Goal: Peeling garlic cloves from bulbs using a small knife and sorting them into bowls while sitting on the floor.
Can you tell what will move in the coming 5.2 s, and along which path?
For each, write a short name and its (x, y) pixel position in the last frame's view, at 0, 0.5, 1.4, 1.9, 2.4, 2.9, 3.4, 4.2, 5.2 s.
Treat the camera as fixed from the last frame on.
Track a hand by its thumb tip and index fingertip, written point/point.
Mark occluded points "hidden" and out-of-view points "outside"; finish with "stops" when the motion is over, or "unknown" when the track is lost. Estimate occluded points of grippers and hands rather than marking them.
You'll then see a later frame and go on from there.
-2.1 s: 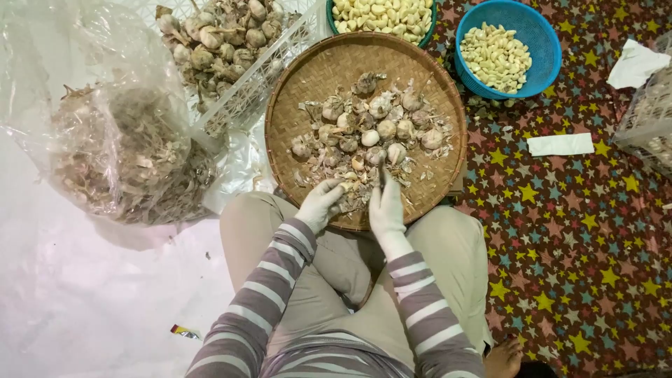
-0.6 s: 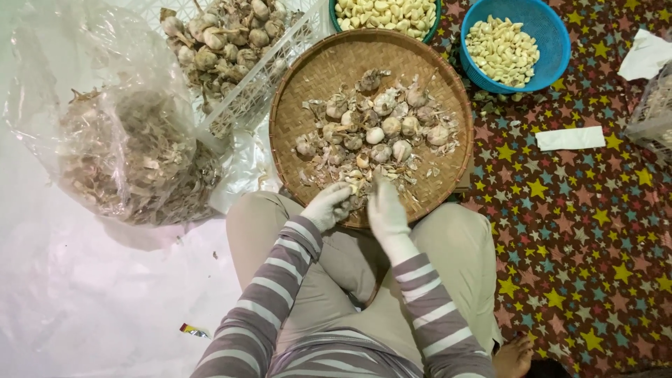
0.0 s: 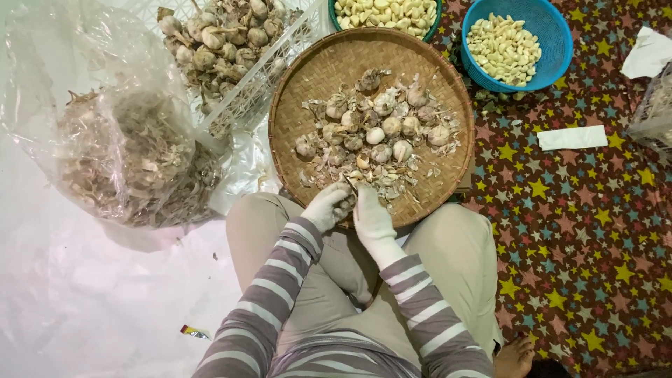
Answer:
small dark knife: (353, 188) (385, 173) (369, 187) (377, 185) (380, 180) (386, 181) (383, 186) stops
left hand: (347, 190)/(346, 187) (353, 191)/(352, 186) (358, 198)/(358, 178) (358, 199)/(358, 182) (357, 195)/(356, 178) (349, 184)/(354, 173) (345, 184)/(349, 168) (351, 193)/(349, 179) (353, 195)/(352, 181)
right hand: (358, 205)/(358, 187) (375, 188)/(380, 182) (368, 194)/(368, 174) (374, 194)/(376, 176) (375, 193)/(379, 180) (371, 192)/(380, 179) (364, 188)/(368, 192) (371, 188)/(373, 181) (363, 189)/(366, 191)

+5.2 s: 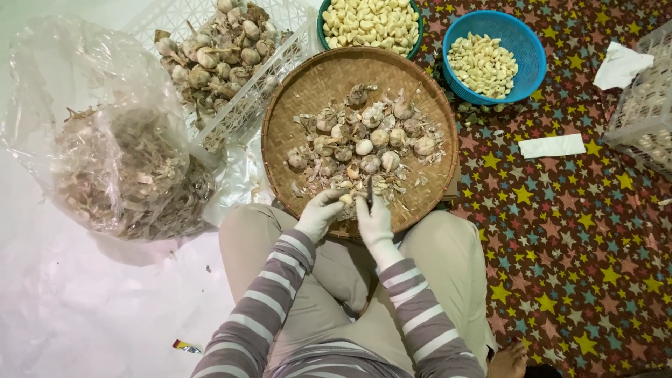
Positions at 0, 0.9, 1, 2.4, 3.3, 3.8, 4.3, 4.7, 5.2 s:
small dark knife: (370, 193) (370, 189) (367, 187) (348, 197) (370, 195) (369, 191) (369, 191) (371, 186) (368, 192)
pale yellow garlic clove: (345, 198) (340, 192) (338, 192) hidden (350, 194) (360, 196) (358, 195) (351, 193) (359, 200)
left hand: (345, 203)/(343, 190) (342, 201)/(336, 179) (336, 199)/(332, 178) (319, 195)/(315, 191) (344, 200)/(344, 182) (357, 206)/(348, 181) (363, 209)/(353, 184) (357, 203)/(348, 179) (364, 213)/(361, 188)
right hand: (354, 197)/(358, 199) (355, 198)/(363, 188) (359, 204)/(361, 192) (344, 210)/(351, 207) (365, 208)/(368, 202) (363, 206)/(363, 197) (364, 210)/(362, 195) (368, 202)/(365, 201) (365, 209)/(363, 195)

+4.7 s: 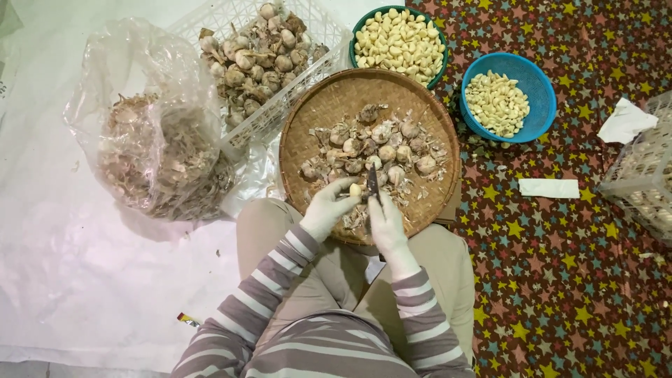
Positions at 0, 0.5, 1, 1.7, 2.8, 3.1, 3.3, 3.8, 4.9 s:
small dark knife: (373, 186) (370, 190) (368, 199) (369, 193) (394, 194) (396, 195) (387, 193) (379, 192) (392, 198)
pale yellow garlic clove: (355, 190) (361, 197) (360, 197) (362, 200) (369, 196) (368, 197) (364, 193) stops
left hand: (359, 199)/(354, 177) (364, 209)/(364, 187) (360, 205)/(361, 189) (364, 209)/(363, 186) (365, 206)/(365, 186) (372, 211)/(368, 188) (366, 202)/(364, 185) (363, 208)/(366, 191) (360, 206)/(355, 174)
right hand: (369, 199)/(366, 199) (365, 204)/(365, 193) (364, 212)/(368, 195) (366, 210)/(371, 197) (371, 203)/(379, 192) (376, 203)/(373, 194) (374, 205)/(376, 193) stops

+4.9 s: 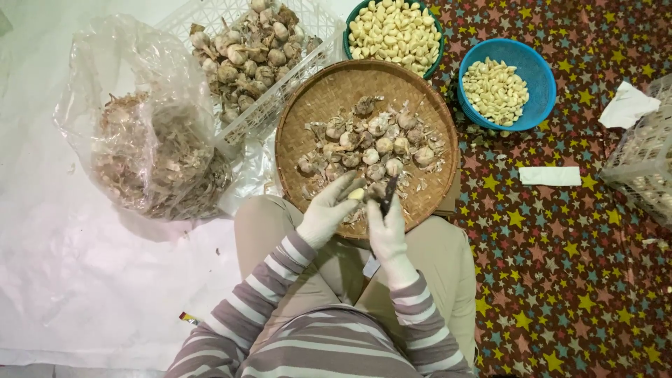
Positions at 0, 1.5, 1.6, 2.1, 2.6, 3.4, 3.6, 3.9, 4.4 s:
small dark knife: (388, 194) (382, 199) (371, 199) (378, 197) (384, 192) (388, 194) (385, 189) (412, 161) (409, 133)
pale yellow garlic clove: (356, 194) (362, 200) (362, 199) (362, 197) (360, 197) (359, 198) (356, 197) (386, 160) (385, 135)
left hand: (356, 203)/(350, 171) (359, 205)/(355, 198) (359, 205)/(355, 199) (360, 204)/(355, 199) (356, 205)/(352, 206) (359, 206)/(356, 195) (349, 195)/(349, 193) (308, 182)/(319, 180) (309, 180)/(322, 178)
right hand: (366, 201)/(373, 186) (374, 207)/(372, 196) (363, 214)/(368, 197) (365, 211)/(370, 196) (375, 206)/(371, 195) (366, 202)/(364, 190) (365, 198)/(362, 196) (393, 158)/(389, 159) (396, 133)/(390, 136)

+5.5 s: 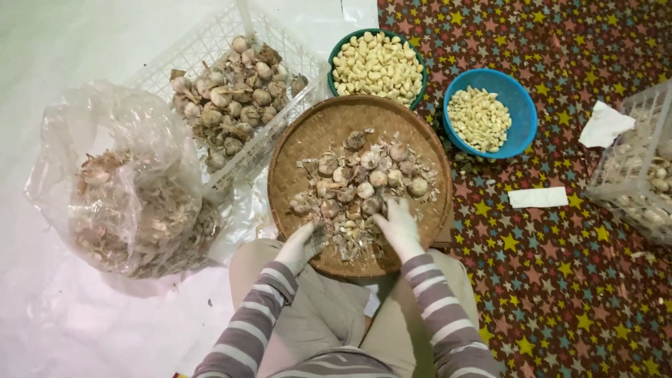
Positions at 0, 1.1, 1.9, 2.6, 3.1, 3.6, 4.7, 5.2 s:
small dark knife: (384, 208) (391, 238) (390, 241) (388, 240) (391, 236) (382, 244) (400, 228) (404, 236)
left hand: (311, 221)/(321, 219) (355, 234)/(355, 226) (353, 231)/(351, 228) (354, 228)/(356, 226) (365, 238)/(364, 232) (374, 253)/(374, 234) (368, 230)/(370, 216) (378, 245)/(374, 220)
right hand: (374, 216)/(384, 203) (384, 246)/(383, 239) (385, 252)/(383, 246) (382, 250)/(380, 245) (375, 244)/(378, 234) (380, 259)/(384, 232) (388, 243)/(392, 228) (390, 247)/(396, 230)

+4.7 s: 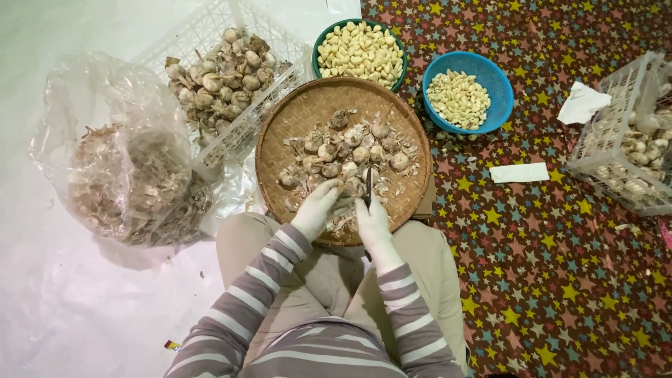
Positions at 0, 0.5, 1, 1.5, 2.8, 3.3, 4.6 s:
small dark knife: (368, 189) (369, 193) (362, 197) (356, 190) (352, 197) (356, 193) (359, 190)
garlic clove with orange-brown skin: (342, 189) (344, 193) (347, 196) (348, 197) (343, 196) (340, 196) (350, 204)
left hand: (337, 188)/(340, 178) (346, 202)/(343, 181) (348, 204)/(346, 189) (347, 205)/(346, 192) (338, 194)/(342, 190) (342, 201)/(341, 186) (346, 208)/(348, 200)

